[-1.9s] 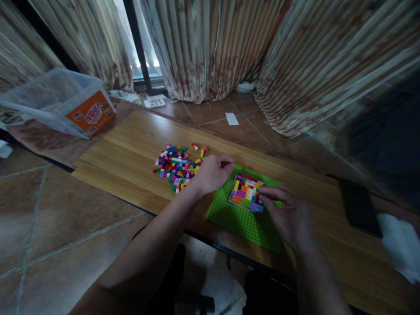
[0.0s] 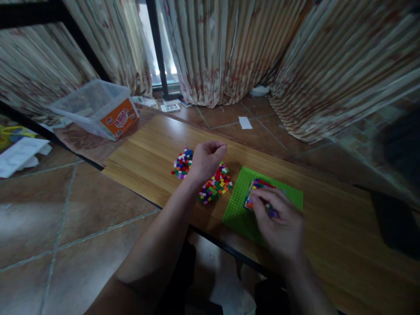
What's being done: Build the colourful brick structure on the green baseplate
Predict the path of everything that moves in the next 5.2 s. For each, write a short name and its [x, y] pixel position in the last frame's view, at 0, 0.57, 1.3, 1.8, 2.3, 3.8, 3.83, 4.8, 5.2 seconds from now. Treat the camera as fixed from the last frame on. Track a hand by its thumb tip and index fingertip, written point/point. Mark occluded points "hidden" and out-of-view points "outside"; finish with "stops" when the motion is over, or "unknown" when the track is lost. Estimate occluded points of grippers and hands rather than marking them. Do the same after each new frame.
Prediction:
small pink brick: hidden hidden [210, 199] [238, 196] [287, 199] [274, 201] [274, 201] [275, 201] hidden
left hand: [226, 148]/[228, 151] [221, 148]/[224, 152] [222, 151]/[225, 154] [229, 154]/[231, 158] [246, 168]/[248, 171] [254, 179]/[258, 184] [254, 179]/[258, 184] [255, 180]/[258, 183] [225, 149]/[227, 149]
right hand: [256, 197]/[248, 194] [206, 204]/[203, 201] [212, 199]/[207, 200] [240, 198]/[237, 191] [288, 199]/[287, 197] [277, 203]/[274, 204] [277, 203]/[274, 204] [274, 201]/[277, 201] [253, 197]/[251, 198]

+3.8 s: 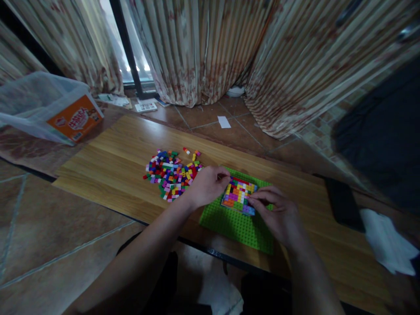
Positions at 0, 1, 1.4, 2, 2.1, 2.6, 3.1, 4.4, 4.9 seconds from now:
small dark brick: hidden hidden hidden [193, 196] [192, 194] [241, 189] [253, 197] stops
left hand: [228, 178]/[233, 182] [229, 179]/[233, 181] [198, 150]/[200, 150] [189, 150]/[193, 150] [189, 149]/[193, 150] [201, 154]/[204, 158] [212, 159]/[217, 162] stops
right hand: [250, 199]/[248, 200] [248, 198]/[251, 197] [225, 196]/[224, 197] [196, 197]/[192, 197] [196, 197]/[190, 194] [244, 192]/[240, 189] [255, 199]/[251, 199] stops

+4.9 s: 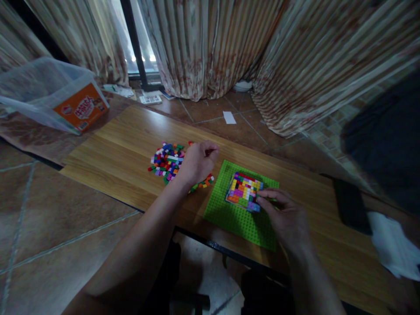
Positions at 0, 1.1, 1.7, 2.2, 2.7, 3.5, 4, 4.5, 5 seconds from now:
green baseplate with colourful brick structure: [243, 201] [243, 201] [246, 204] [266, 201] [259, 198] [247, 194] stops
small orange brick: hidden hidden hidden [206, 184] [206, 184] [205, 184] [207, 182] [256, 177] [255, 185]
left hand: [217, 152]/[221, 157] [214, 153]/[218, 154] [205, 147]/[209, 151] [185, 139]/[188, 139] [179, 139]/[183, 140] [185, 143]/[190, 145] [192, 145]/[196, 149] [201, 150]/[206, 154] [210, 155]/[214, 159]
right hand: [259, 198]/[257, 195] [257, 197]/[259, 192] [243, 205]/[249, 180] [262, 190]/[287, 182] unknown

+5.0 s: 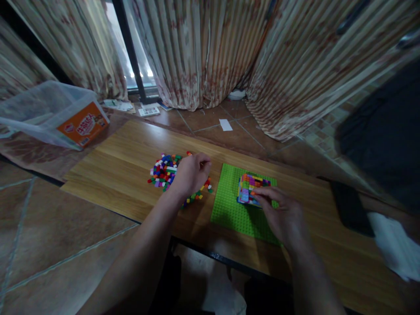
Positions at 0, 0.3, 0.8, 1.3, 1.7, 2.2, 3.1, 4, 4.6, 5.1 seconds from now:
small orange brick: [253, 192] [251, 193] [250, 195] [250, 197] [261, 192] [258, 190] [266, 188] hidden hidden hidden
small white brick: hidden hidden hidden hidden hidden hidden hidden [209, 189] [230, 185] [255, 192]
left hand: [208, 164]/[212, 168] [209, 165]/[213, 168] [208, 164]/[212, 168] [209, 165]/[213, 168] [209, 165]/[212, 167] [209, 166]/[212, 168] [206, 165]/[210, 169] [195, 158]/[201, 161] [195, 159]/[200, 163] [202, 161]/[207, 165]
right hand: [255, 195]/[251, 194] [254, 196]/[249, 196] [253, 196]/[250, 197] [253, 197]/[249, 199] [260, 193]/[257, 193] [253, 192]/[256, 190] [266, 187]/[263, 189] [211, 194]/[211, 189] [233, 190]/[228, 185] [256, 194]/[254, 193]

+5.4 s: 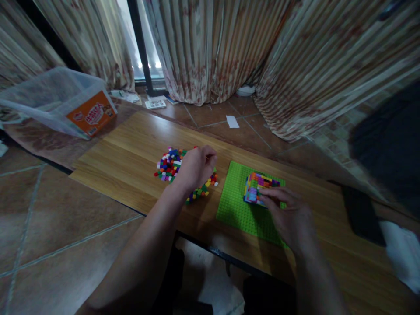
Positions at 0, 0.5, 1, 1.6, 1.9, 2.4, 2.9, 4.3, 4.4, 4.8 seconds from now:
right hand: [261, 195]/[258, 193] [260, 194]/[258, 193] [263, 194]/[259, 192] [260, 195]/[258, 193] [263, 194]/[260, 192] [264, 192]/[263, 191] [263, 193]/[262, 190] [259, 191]/[261, 189] [261, 190]/[262, 189] [211, 200]/[206, 199]

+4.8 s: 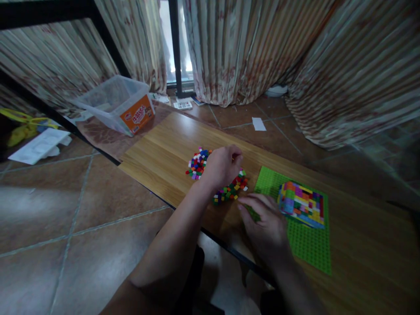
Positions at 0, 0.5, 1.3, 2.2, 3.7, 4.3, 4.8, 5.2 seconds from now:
small building brick: hidden hidden [228, 199] [301, 203] [304, 201] [301, 201] stops
left hand: [240, 157]/[244, 162] [235, 156]/[240, 160] [237, 155]/[241, 161] [246, 161]/[249, 167] [245, 163]/[248, 168] [245, 164]/[249, 168] stops
right hand: [243, 204]/[237, 202] [232, 201]/[229, 200] [229, 199]/[229, 199] [307, 208]/[298, 204] [306, 203]/[304, 195] [302, 200]/[301, 196] [302, 200]/[300, 194] [299, 207]/[301, 196]

